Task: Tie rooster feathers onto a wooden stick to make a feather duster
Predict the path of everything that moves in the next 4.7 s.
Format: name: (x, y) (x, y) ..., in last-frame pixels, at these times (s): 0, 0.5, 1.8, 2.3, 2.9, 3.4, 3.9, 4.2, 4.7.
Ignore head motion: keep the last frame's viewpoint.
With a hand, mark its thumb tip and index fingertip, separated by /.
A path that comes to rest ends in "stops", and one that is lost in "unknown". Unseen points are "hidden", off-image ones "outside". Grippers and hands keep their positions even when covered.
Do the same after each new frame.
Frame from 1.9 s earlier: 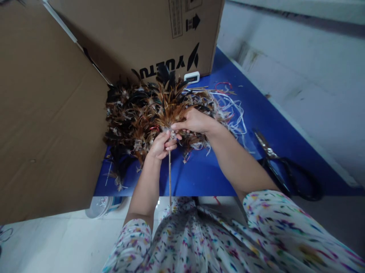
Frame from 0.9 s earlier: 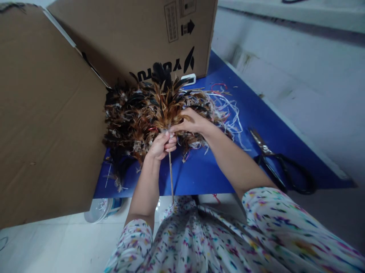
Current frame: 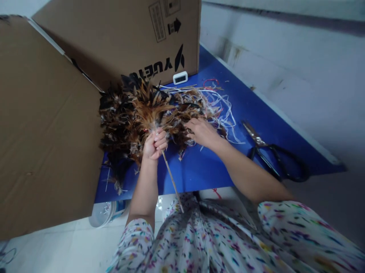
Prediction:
feather duster on wooden stick: (152, 116) (158, 119) (166, 109) (173, 109) (150, 110) (149, 118) (154, 117) stops
left hand: (156, 129)/(157, 133) (162, 132)/(160, 137) (170, 125)/(167, 131) (167, 132)/(167, 130) (158, 117)/(157, 126) (156, 123)/(156, 132) (160, 125)/(160, 134) stops
right hand: (189, 134)/(185, 128) (168, 128)/(173, 131) (180, 135)/(180, 133) (192, 126)/(189, 125) (188, 132)/(184, 134) (193, 146)/(191, 146) (189, 132)/(191, 131) (194, 121)/(196, 117) (187, 149)/(181, 149)

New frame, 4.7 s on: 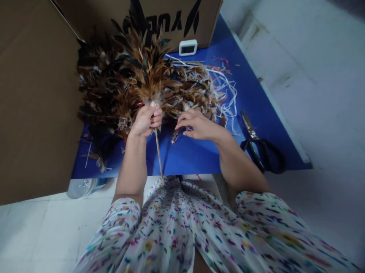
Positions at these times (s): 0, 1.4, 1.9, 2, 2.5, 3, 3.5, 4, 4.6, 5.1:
feather duster on wooden stick: (152, 89) (160, 90) (155, 89) (153, 89) (150, 87) (151, 88) (150, 88) (153, 87) (158, 88) (142, 86)
long red string: hidden (191, 137) (191, 137) (191, 137) (191, 137) (191, 137) (195, 133) (194, 121) (186, 104) (226, 84)
left hand: (158, 99)/(156, 110) (168, 104)/(162, 115) (162, 102)/(161, 112) (161, 101)/(159, 111) (157, 97)/(157, 109) (159, 97)/(157, 109) (159, 98)/(158, 109) (162, 100)/(161, 110) (166, 99)/(161, 113) (152, 95)/(149, 109)
right hand: (182, 133)/(176, 131) (193, 66)/(200, 75) (224, 49)/(221, 61) (200, 79)/(203, 80) (192, 125)/(192, 122) (214, 103)/(213, 102) (207, 124)/(205, 123) (200, 127)/(201, 129) (196, 105)/(197, 104) (243, 85)/(240, 82)

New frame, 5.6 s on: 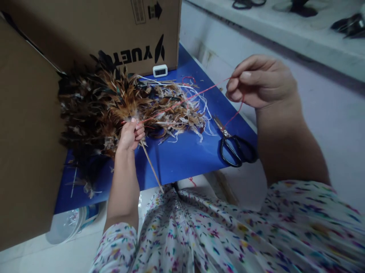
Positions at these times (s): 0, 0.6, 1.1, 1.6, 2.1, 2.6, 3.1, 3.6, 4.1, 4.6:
feather duster on wooden stick: (128, 108) (128, 108) (135, 107) (135, 110) (134, 110) (133, 108) (147, 110) (166, 118) (207, 148) (176, 121)
long red string: (205, 90) (220, 77) (181, 146) (181, 146) (181, 146) (181, 146) (181, 146) (181, 146) hidden hidden
short red string: (189, 77) (189, 77) (189, 77) (185, 67) (179, 54) (155, 105) (160, 109) (158, 127) (183, 150) (166, 146)
left hand: (138, 116)/(136, 126) (139, 116)/(140, 126) (144, 119)/(148, 126) (143, 120)/(146, 127) (142, 118)/(146, 125) (143, 118)/(145, 124) (156, 120)/(154, 129) (171, 129)/(168, 134) (189, 162)/(189, 165) (170, 144)/(161, 152)
right hand: (242, 79)/(234, 74) (271, 53)/(258, 59) (198, 83)/(196, 81) unknown

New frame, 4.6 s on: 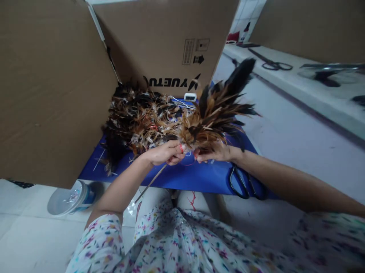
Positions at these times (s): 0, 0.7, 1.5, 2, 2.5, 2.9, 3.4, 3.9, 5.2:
feather duster on wooden stick: (198, 133) (190, 135) (201, 168) (176, 138) (172, 136) (171, 135) (169, 135) (171, 136) (175, 137)
short red string: (184, 149) (182, 151) (183, 172) (162, 155) (169, 150) (172, 149) (169, 147) (172, 147) (176, 147)
left hand: (190, 147)/(179, 153) (180, 149)/(176, 153) (184, 175)/(179, 178) (168, 153)/(169, 158) (171, 148)/(167, 152) (171, 147)/(169, 150) (170, 146)/(166, 147) (167, 147)/(168, 148) (171, 146)/(171, 148)
right hand: (194, 150)/(200, 152) (192, 158)/(188, 161) (184, 164)/(185, 163) (171, 148)/(172, 151) unknown

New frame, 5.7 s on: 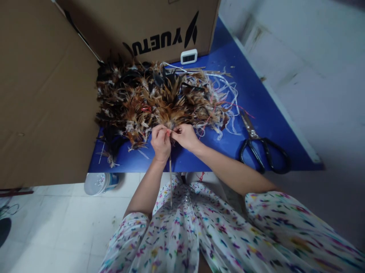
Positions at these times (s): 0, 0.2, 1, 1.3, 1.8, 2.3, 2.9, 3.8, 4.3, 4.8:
short red string: (170, 133) (171, 132) (171, 130) (173, 130) (174, 128) (171, 133) (176, 126) (172, 130) (169, 134) (169, 135)
left hand: (168, 130)/(169, 133) (170, 130)/(171, 134) (169, 134)/(169, 136) (171, 134)/(170, 136) (172, 135)/(170, 136) (171, 134)/(170, 136) (169, 135)/(168, 136) stops
right hand: (169, 133)/(172, 136) (169, 133)/(172, 134) (174, 137)/(172, 138) (175, 137)/(173, 139) (175, 134)/(174, 136) (171, 135)/(172, 133) (180, 125)/(179, 126) (179, 128)/(173, 129) (172, 134)/(168, 133) (172, 135)/(171, 138)

